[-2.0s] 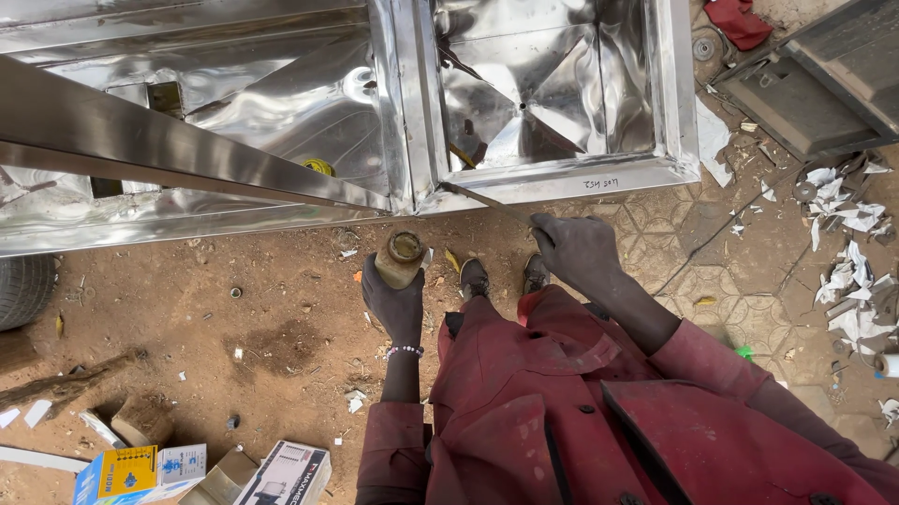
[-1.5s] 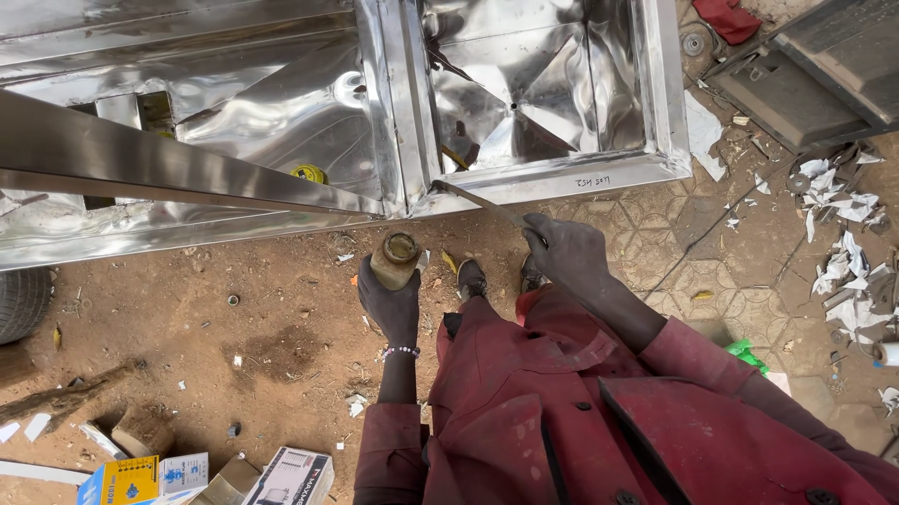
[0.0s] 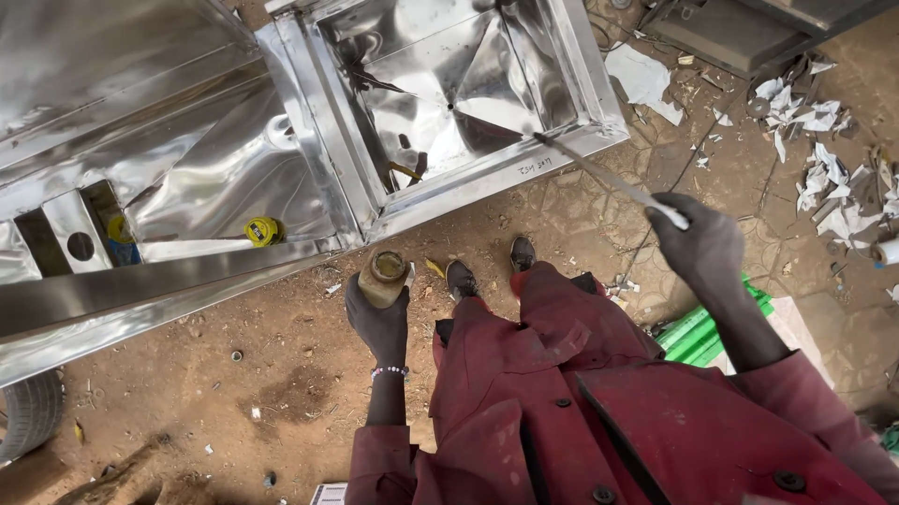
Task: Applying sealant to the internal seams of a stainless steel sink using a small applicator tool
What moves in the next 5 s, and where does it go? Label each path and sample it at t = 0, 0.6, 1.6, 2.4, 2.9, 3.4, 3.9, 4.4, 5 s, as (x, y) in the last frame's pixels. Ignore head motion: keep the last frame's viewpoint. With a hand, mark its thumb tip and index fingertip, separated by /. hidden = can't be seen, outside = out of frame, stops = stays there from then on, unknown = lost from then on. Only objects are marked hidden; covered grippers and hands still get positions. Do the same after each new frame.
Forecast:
small brownish sealant jar: (384, 279) (444, 237) (502, 218) (512, 226) (513, 219) (517, 212) (504, 226) (513, 213) (511, 196)
long thin metal applicator strip: (611, 180) (663, 139) (682, 131) (690, 138) (714, 145) (685, 134) (677, 126) (676, 141) (779, 126)
left hand: (406, 292)/(356, 274) (470, 251)/(424, 228) (529, 230)/(476, 208) (538, 239)/(489, 213) (541, 232)/(490, 207) (545, 221)/(492, 195) (533, 236)/(480, 215) (541, 225)/(489, 200) (531, 209)/(486, 184)
right hand: (650, 211)/(653, 197) (715, 171)/(714, 164) (732, 176)/(720, 161) (750, 181)/(735, 166) (771, 184)/(757, 170) (748, 170)/(730, 167) (739, 156)/(723, 153) (718, 173)/(718, 166) (864, 175)/(865, 139)

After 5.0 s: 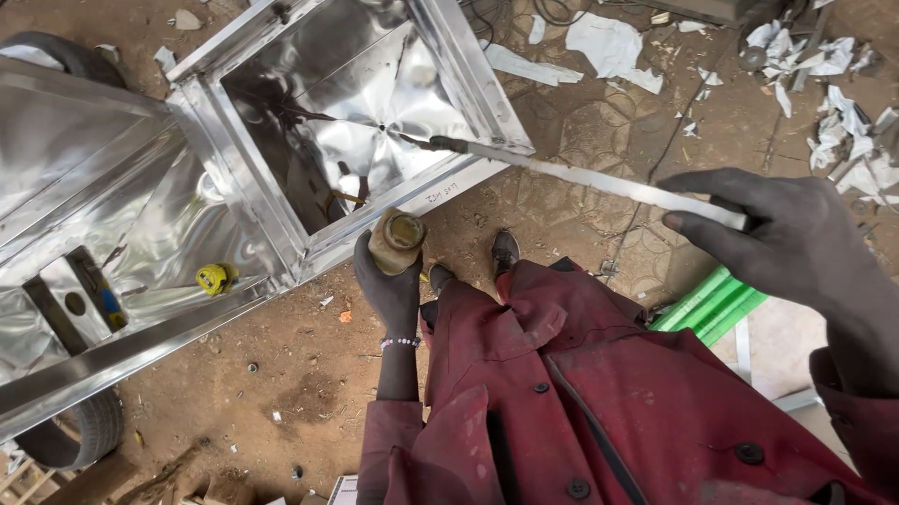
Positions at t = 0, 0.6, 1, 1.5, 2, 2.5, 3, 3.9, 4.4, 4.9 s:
small brownish sealant jar: (396, 241) (436, 243) (434, 248) (402, 259) (411, 260) (402, 285) (414, 274) (416, 273) (416, 270) (380, 303)
long thin metal applicator strip: (587, 178) (510, 250) (503, 257) (608, 199) (564, 164) (554, 160) (586, 173) (618, 172) (563, 165) (467, 206)
left hand: (420, 250)/(367, 234) (446, 256)/(420, 231) (447, 259)/(418, 233) (423, 276)/(374, 254) (432, 273)/(381, 251) (424, 298)/(377, 280) (435, 287)/(387, 266) (440, 282)/(391, 265) (441, 282)/(391, 262) (408, 309)/(356, 303)
right hand: (673, 226)/(669, 189) (551, 267)/(538, 249) (543, 271)/(532, 257) (676, 228)/(666, 208) (609, 189)/(609, 173) (604, 196)/(594, 184) (642, 213)/(636, 204) (670, 216)/(664, 201) (618, 202)/(613, 195) (510, 229)/(510, 207)

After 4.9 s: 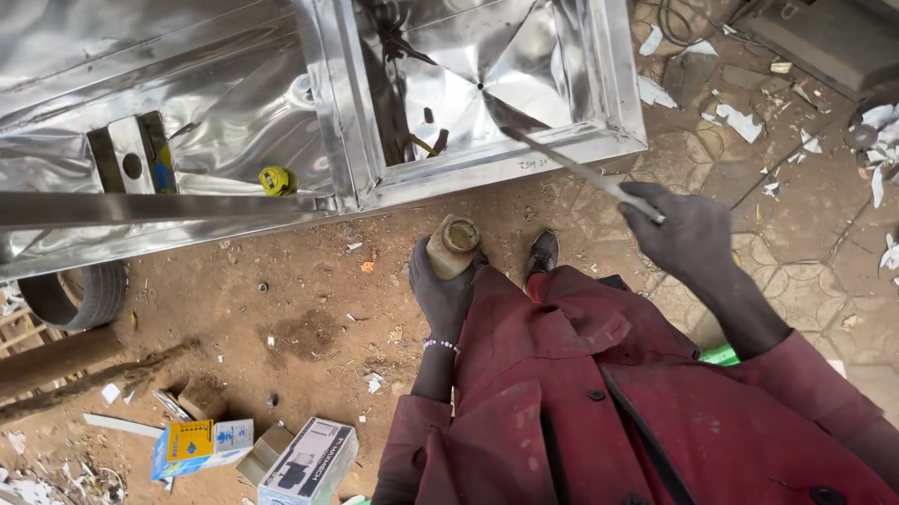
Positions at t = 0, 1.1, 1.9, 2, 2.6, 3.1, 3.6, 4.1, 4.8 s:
small brownish sealant jar: (452, 245) (346, 269) (343, 276) (343, 274) (343, 269) (338, 272) (335, 271) (332, 272) (331, 263)
long thin metal applicator strip: (583, 171) (401, 209) (406, 198) (409, 198) (414, 197) (436, 209) (439, 214) (436, 218) (430, 183)
left hand: (478, 260)/(429, 238) (369, 281)/(321, 263) (365, 285)/(317, 270) (366, 285)/(318, 269) (364, 280)/(318, 263) (360, 283)/(312, 269) (357, 281)/(310, 266) (353, 281)/(305, 268) (354, 273)/(307, 258)
right hand: (622, 207)/(628, 185) (442, 226)/(439, 215) (451, 223)/(447, 214) (450, 222)/(446, 211) (445, 209)/(454, 199) (467, 217)/(471, 223) (461, 226)/(469, 227) (465, 232)/(465, 241) (465, 206)/(463, 213)

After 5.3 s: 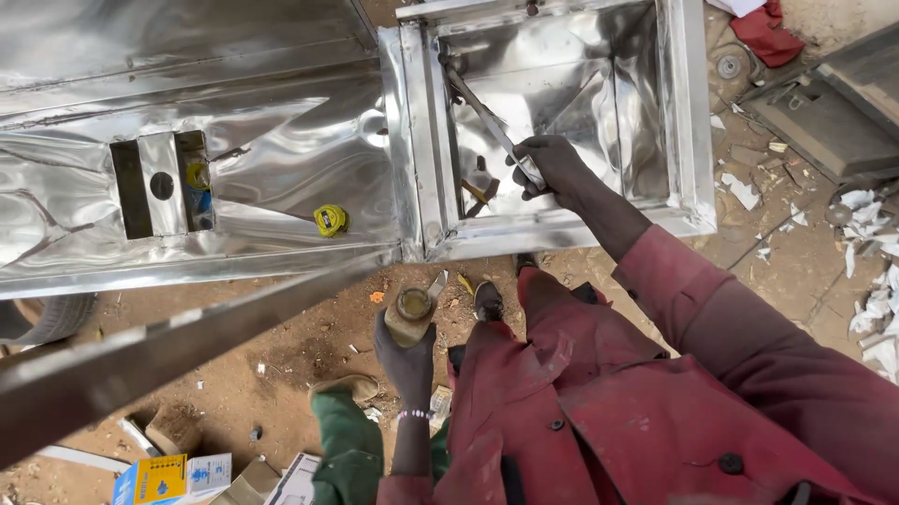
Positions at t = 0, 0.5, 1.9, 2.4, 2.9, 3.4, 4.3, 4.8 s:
small brownish sealant jar: (410, 316) (430, 297) (435, 266) (440, 265) (446, 245) (451, 248) (457, 243) (466, 240)
long thin metal applicator strip: (493, 126) (474, 68) (466, 52) (521, 61) (578, 36) (584, 45) (694, 40) (677, 48)
left hand: (433, 325)/(383, 308) (459, 299)/(405, 291) (464, 271)/(410, 261) (469, 270)/(415, 259) (474, 253)/(422, 235) (480, 256)/(429, 239) (486, 253)/(433, 234) (496, 251)/(442, 229)
right hand: (514, 149)/(511, 156) (502, 94)/(488, 97) (495, 81)/(494, 78) (546, 92)/(546, 107) (603, 69)/(597, 80) (609, 89)/(601, 89) (690, 81)/(696, 78) (678, 92)/(674, 98)

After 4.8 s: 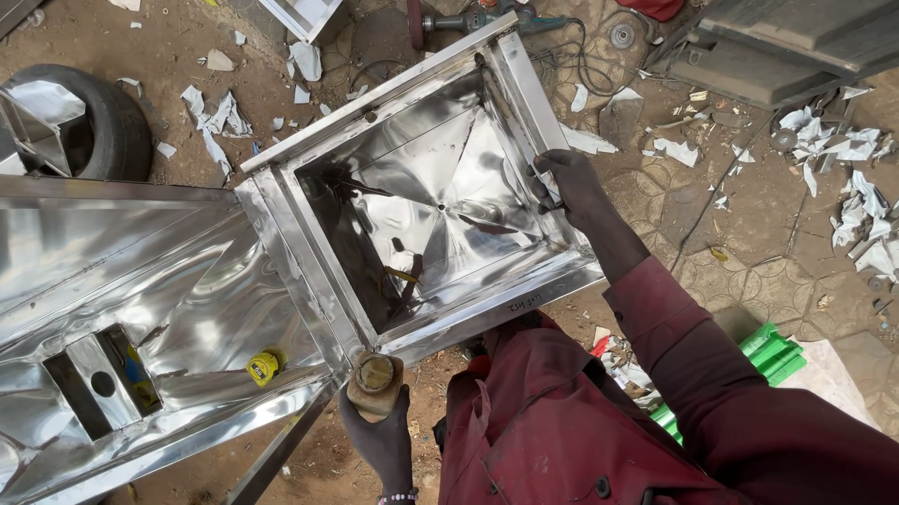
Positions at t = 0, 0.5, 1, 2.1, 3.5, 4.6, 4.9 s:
long thin metal applicator strip: (514, 125) (455, 152) (451, 156) (422, 165) (384, 178) (394, 177) (496, 152)
right hand: (534, 163)/(531, 172) (490, 186)/(490, 196) (487, 194)/(482, 200) (451, 204)/(451, 213) (412, 210)/(412, 219) (428, 221)/(426, 235) (513, 196)/(509, 205)

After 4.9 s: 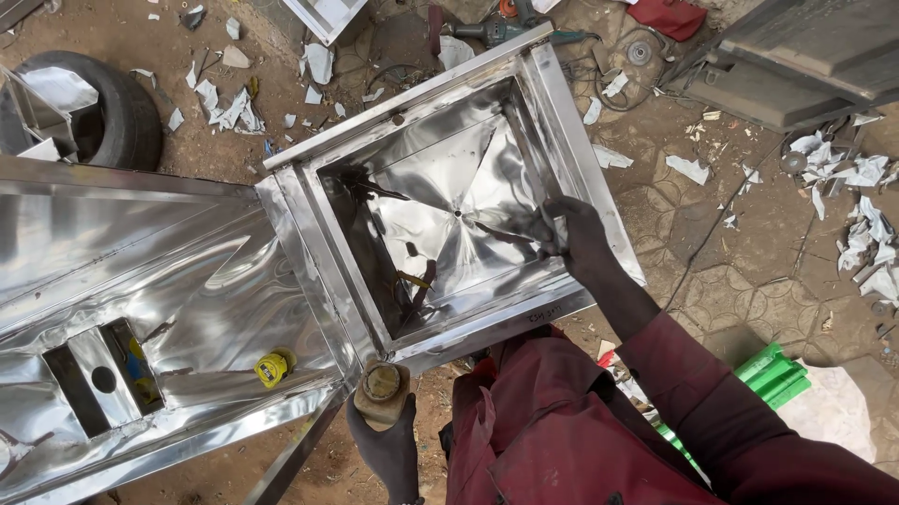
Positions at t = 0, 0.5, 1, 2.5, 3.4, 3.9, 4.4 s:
small brownish sealant jar: (381, 394) (381, 386) (388, 387) (401, 382) (366, 320) (409, 299) (401, 299)
long thin metal applicator strip: (528, 161) (536, 124) (532, 135) (536, 140) (545, 283) (485, 296) (575, 205)
left hand: (411, 396)/(360, 388) (411, 389)/(354, 380) (419, 390)/(361, 383) (432, 383)/(378, 374) (396, 325)/(334, 320) (419, 312)/(389, 293) (429, 308)/(369, 291)
right hand: (543, 207)/(538, 215) (543, 178)/(537, 174) (549, 172)/(546, 182) (554, 172)/(550, 183) (632, 286)/(622, 264) (518, 307)/(521, 297) (680, 241)/(678, 238)

